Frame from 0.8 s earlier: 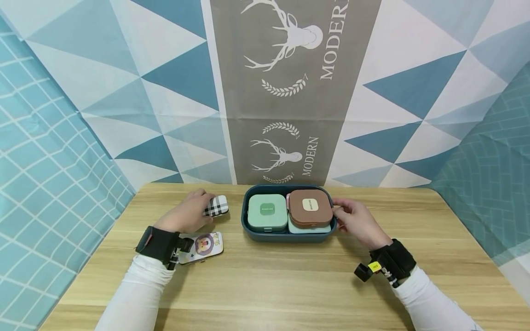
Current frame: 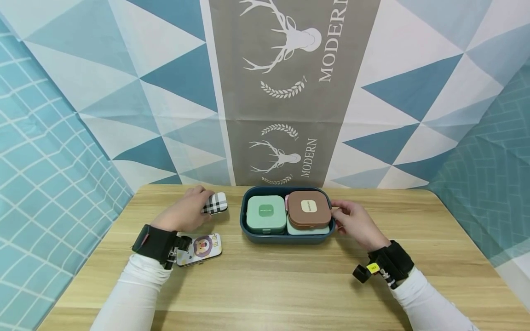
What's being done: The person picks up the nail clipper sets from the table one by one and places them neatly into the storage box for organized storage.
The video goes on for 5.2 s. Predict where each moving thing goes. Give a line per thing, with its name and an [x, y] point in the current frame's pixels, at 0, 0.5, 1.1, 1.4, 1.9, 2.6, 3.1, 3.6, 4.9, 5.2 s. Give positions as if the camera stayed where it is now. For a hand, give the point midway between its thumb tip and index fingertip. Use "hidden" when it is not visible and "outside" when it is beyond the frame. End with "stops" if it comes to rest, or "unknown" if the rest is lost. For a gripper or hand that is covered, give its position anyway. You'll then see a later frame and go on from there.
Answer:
black and white plaid nail clipper case: [214, 203] [216, 201] [219, 198] [220, 197] [223, 195] [230, 193] [237, 191] [245, 190] [259, 190] [261, 190]
left hand: [206, 206] [206, 203] [210, 200] [211, 199] [214, 197] [221, 195] [228, 194] [235, 193] [249, 191] [251, 190]

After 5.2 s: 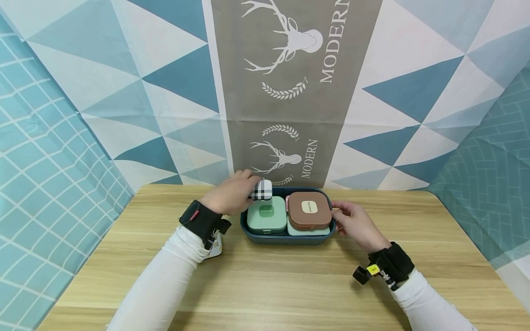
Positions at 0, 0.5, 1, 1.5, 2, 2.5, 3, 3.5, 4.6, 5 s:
black and white plaid nail clipper case: [262, 190] [265, 191] [269, 191] [273, 192] [276, 194] stops
left hand: [251, 191] [255, 191] [259, 192] [264, 193] [267, 194] [268, 195] stops

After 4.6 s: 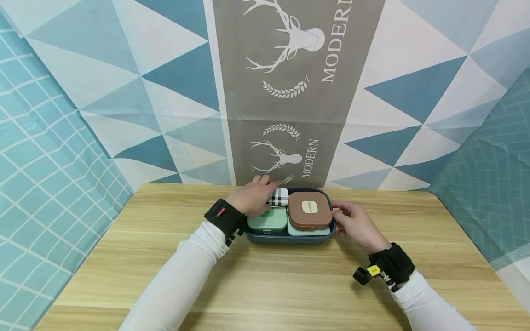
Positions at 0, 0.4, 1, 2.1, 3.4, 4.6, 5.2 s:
left hand: [270, 198] [270, 198] [270, 197] [270, 196] [263, 194] [250, 197] [247, 199]

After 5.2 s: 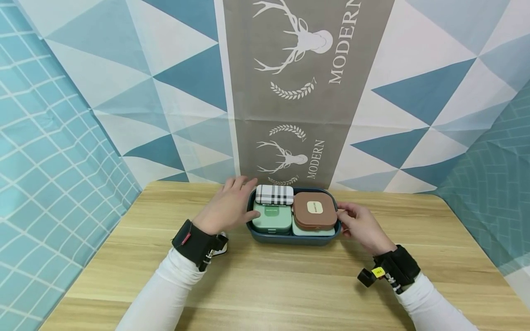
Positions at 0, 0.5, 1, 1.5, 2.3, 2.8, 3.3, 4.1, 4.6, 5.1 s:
left hand: [253, 198] [249, 200] [245, 202] [238, 207] [231, 216] [224, 223] [220, 228] [215, 237] [211, 242] [210, 245]

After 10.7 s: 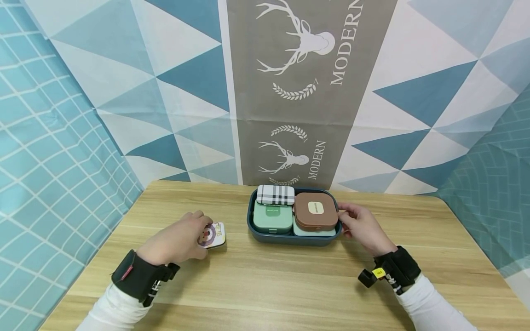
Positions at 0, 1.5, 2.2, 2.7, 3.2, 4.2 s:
white nail clipper case with purple cartoon print: [212, 235] [212, 229] [217, 224] [221, 219] [224, 215] [233, 211]
left hand: [202, 241] [203, 234] [206, 229] [212, 224] [214, 221] [225, 214]

